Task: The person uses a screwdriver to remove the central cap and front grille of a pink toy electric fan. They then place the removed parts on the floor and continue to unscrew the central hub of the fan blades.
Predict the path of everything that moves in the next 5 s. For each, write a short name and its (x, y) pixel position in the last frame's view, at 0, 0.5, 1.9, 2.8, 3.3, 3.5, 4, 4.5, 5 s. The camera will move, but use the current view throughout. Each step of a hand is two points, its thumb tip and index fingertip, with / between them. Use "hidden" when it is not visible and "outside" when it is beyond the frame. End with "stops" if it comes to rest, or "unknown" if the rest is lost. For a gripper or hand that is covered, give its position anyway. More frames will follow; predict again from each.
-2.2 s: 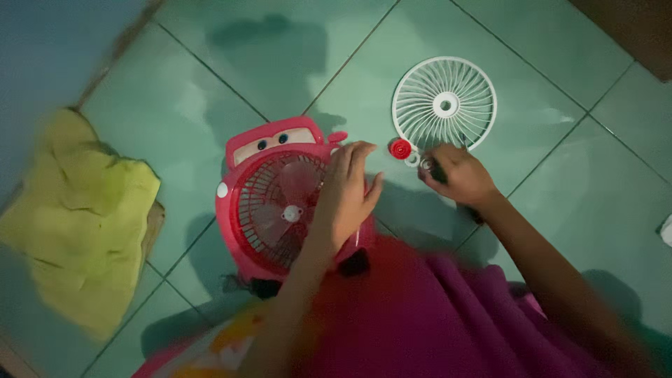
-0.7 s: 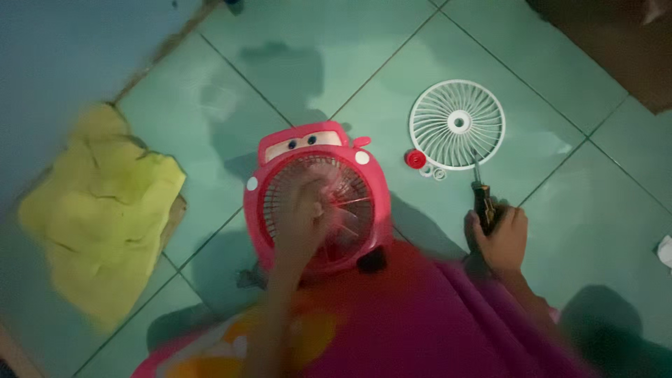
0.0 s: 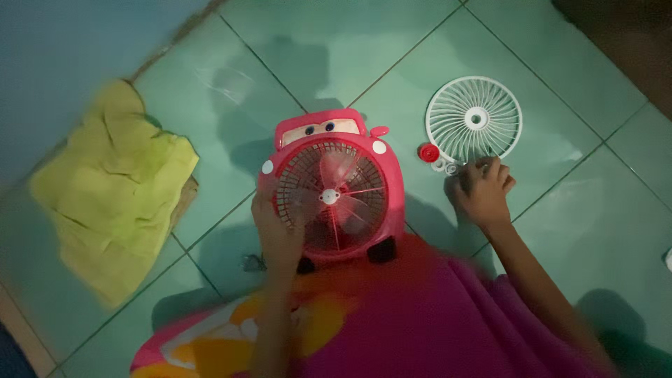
black screwdriver with orange cap: (482, 170) (481, 177) hidden (493, 211) (496, 202) (518, 218) (447, 176) (328, 199) (320, 205)
pink car-shaped toy fan: (331, 193) (329, 195) (329, 195) (329, 195) (329, 195) (329, 195) (327, 200) (322, 204) (324, 205)
left hand: (296, 205)/(274, 181) (318, 191)/(308, 181) (430, 172)/(421, 147) (431, 168)/(425, 151) (278, 200)/(262, 183) (269, 206)/(247, 194) (288, 226)/(263, 207) (290, 234)/(259, 211) (290, 232)/(259, 210)
right hand: (456, 186)/(464, 172) (456, 194)/(483, 168) (442, 185)/(454, 172) (464, 162)/(480, 130) (491, 222)/(515, 213) (512, 236)/(528, 232) (475, 182)/(482, 163) (358, 187)/(369, 173) (347, 191)/(360, 176)

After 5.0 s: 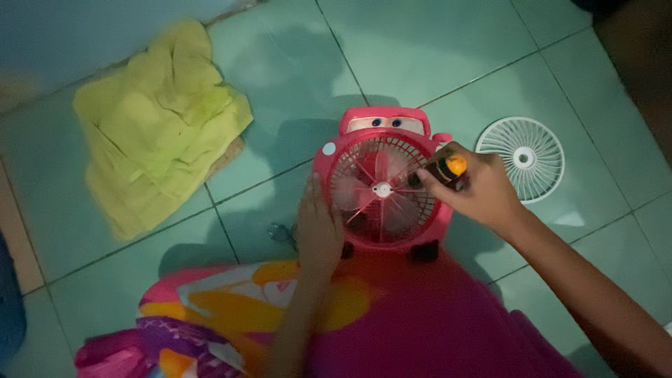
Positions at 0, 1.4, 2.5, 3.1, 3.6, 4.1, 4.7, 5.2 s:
black screwdriver with orange cap: (430, 175) (425, 178) (401, 189) (407, 189) (403, 195) (406, 200) (417, 194) (410, 187)
left hand: (335, 206)/(312, 177) (337, 205)/(313, 175) (331, 184)/(322, 153) (327, 181)/(325, 153) (325, 185)/(320, 152) (332, 185)/(323, 158) (347, 185)/(324, 158) (330, 188)/(323, 157)
right hand: (422, 177)/(436, 167) (417, 185)/(426, 166) (385, 164)/(410, 161) (386, 163)/(412, 144) (398, 197)/(379, 159) (397, 176)/(409, 149) (411, 176)/(416, 144) (406, 161)/(424, 140)

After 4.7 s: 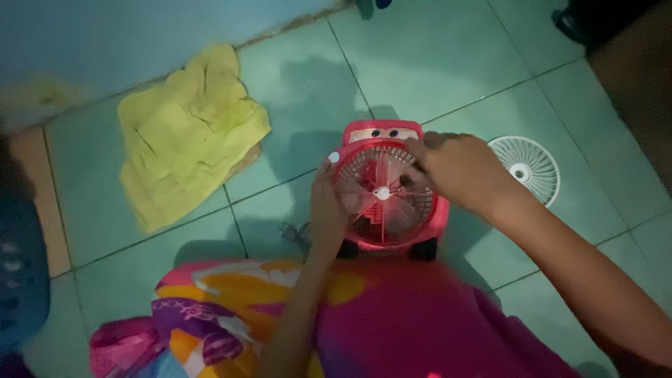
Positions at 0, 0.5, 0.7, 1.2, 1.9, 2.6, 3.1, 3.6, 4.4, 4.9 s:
left hand: (352, 187)/(333, 162) (337, 191)/(331, 162) (340, 189)/(329, 161) (419, 194)/(401, 160) (380, 197)/(380, 183) (379, 198)/(380, 183) (377, 198)/(377, 188) stops
right hand: (406, 175)/(412, 149) (402, 161)/(419, 145) (412, 185)/(414, 162) (407, 164)/(428, 143) (404, 173)/(413, 159) (400, 176)/(392, 157) (414, 167)/(413, 163) (422, 168)/(416, 153) (413, 175)/(433, 154) (400, 182)/(404, 154)

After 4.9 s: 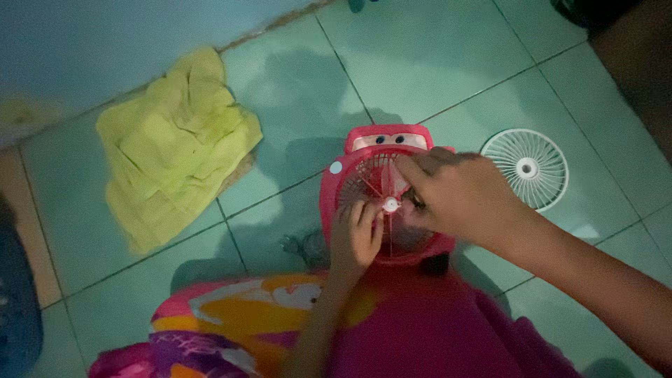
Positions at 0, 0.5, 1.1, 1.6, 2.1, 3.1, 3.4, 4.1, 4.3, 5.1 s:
black screwdriver with orange cap: (413, 196) (407, 198) (415, 202) (413, 199) (424, 195) (419, 195) (420, 189) (436, 192) (426, 197) (425, 193)
left hand: (379, 214)/(375, 205) (381, 218)/(373, 206) (380, 219)/(373, 204) (370, 214)/(364, 188) (344, 211)/(320, 192) (339, 204)/(314, 193) (337, 202)/(314, 192) (347, 207)/(317, 191) (348, 210)/(323, 191) (346, 208)/(324, 184)
right hand: (407, 203)/(410, 173) (405, 213)/(404, 173) (400, 211)/(422, 176) (412, 215)/(414, 164) (413, 205)/(429, 164) (413, 211)/(419, 170) (409, 190)/(420, 156) (431, 199)/(453, 166) (428, 198)/(442, 165) (407, 200)/(418, 159)

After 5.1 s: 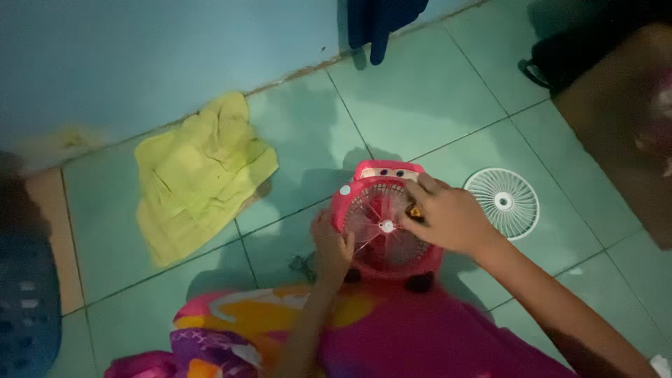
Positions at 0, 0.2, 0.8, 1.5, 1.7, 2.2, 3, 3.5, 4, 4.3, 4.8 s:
black screwdriver with orange cap: (415, 213) (418, 211) (416, 218) (395, 211) (398, 201) (409, 209) (414, 211) (411, 207) (409, 213) (406, 209) (404, 210)
pink car-shaped toy fan: (387, 225) (388, 222) (387, 225) (381, 228) (381, 227) (385, 238) (387, 232) (384, 221) stops
left hand: (349, 231)/(331, 209) (350, 230)/(331, 205) (359, 241)/(337, 207) (364, 247)/(363, 218) (364, 247)/(367, 220) (374, 265)/(371, 235) (374, 264)/(371, 237) (372, 257)/(365, 231) (373, 265)/(366, 237) stops
right hand: (400, 218)/(409, 187) (405, 214)/(415, 196) (422, 235)/(417, 204) (384, 206)/(398, 185) (398, 208)/(394, 177) (401, 196)/(411, 182) (410, 214)/(421, 193) (408, 211)/(422, 189) (406, 206)/(422, 192) (403, 224)/(413, 204) (394, 206)/(423, 199)

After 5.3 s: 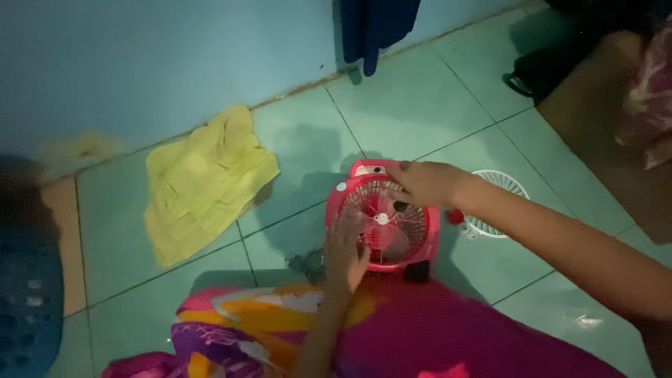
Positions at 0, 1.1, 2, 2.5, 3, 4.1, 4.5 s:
left hand: (366, 240)/(356, 213) (385, 227)/(368, 204) (383, 226)/(370, 207) (375, 216)/(352, 193) (378, 231)/(363, 203) (377, 221)/(355, 197) (389, 234)/(366, 197)
right hand: (390, 200)/(392, 179) (402, 213)/(406, 186) (397, 203)/(409, 187) (398, 199)/(405, 178) (401, 201)/(402, 178) (395, 196)/(422, 189) (394, 204)/(405, 178)

